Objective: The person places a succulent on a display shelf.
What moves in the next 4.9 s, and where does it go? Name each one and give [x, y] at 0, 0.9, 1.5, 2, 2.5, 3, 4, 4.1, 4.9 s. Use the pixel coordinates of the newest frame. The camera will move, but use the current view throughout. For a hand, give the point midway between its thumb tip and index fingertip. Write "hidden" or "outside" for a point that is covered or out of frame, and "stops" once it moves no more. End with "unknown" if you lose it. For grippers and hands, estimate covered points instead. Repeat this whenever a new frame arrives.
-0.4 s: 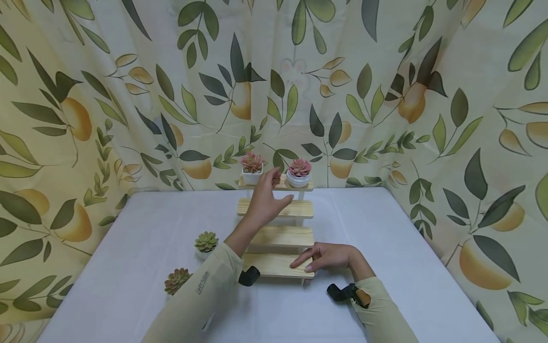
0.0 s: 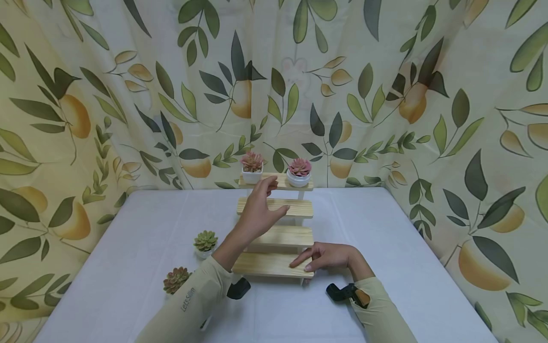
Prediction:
left hand: [292, 190] [264, 208] [231, 222] [208, 236] [195, 249] [195, 256] [196, 272] [197, 274] [194, 279]

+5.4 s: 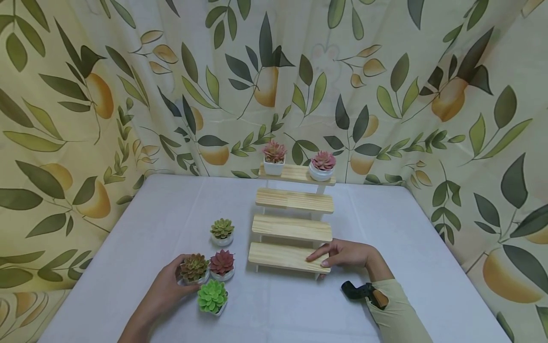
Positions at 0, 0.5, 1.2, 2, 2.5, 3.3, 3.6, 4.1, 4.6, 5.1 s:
brownish-green succulent in white pot: [194, 270] [194, 268] [192, 261] [201, 248] [217, 236] [236, 201] [243, 199] [247, 199] [254, 196] [258, 192]
left hand: [210, 271] [209, 269] [209, 261] [217, 247] [231, 237] [252, 203] [258, 200] [261, 200] [267, 197] [271, 193]

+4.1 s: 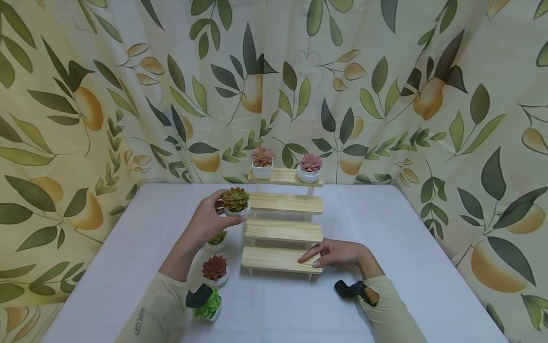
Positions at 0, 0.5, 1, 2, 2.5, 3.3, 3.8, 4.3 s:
brownish-green succulent in white pot: [235, 203] [242, 199] [246, 196] [250, 196] [254, 197] [260, 191] stops
left hand: [250, 203] [256, 200] [260, 196] [263, 195] [267, 196] [272, 191] stops

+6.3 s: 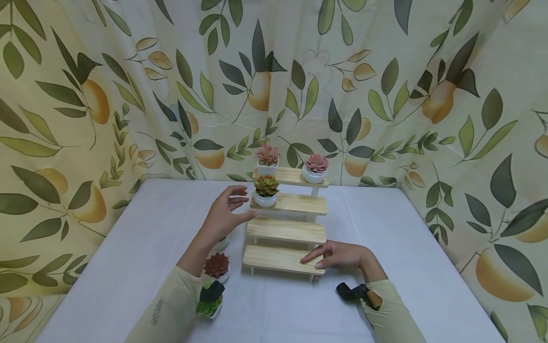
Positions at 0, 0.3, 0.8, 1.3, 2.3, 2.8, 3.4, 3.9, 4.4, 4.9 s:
left hand: [262, 200] [254, 207] [247, 210] [236, 212] [217, 244] [213, 267] [212, 282] [211, 287] [217, 295] [224, 298]

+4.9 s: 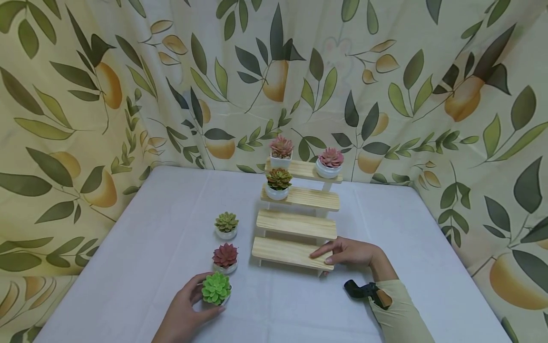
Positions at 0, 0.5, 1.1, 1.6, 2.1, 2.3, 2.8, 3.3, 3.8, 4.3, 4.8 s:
bright green succulent in white pot: [217, 290] [220, 291] [221, 290] [224, 291] [230, 287] [234, 285] [248, 276] [256, 268] [271, 263] [286, 254] [295, 239]
left hand: [232, 290] [238, 289] [237, 290] [241, 292] [246, 288] [251, 286] [264, 276] [273, 270] [287, 266] [302, 258] [310, 243]

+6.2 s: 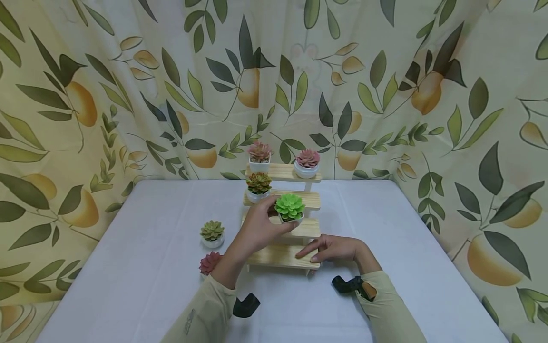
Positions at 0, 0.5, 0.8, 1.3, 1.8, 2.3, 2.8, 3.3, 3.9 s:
bright green succulent in white pot: [289, 209] [294, 202] [296, 199] [299, 196] [304, 194] [305, 192] stops
left hand: [304, 213] [307, 204] [308, 201] [313, 198] [316, 195] stops

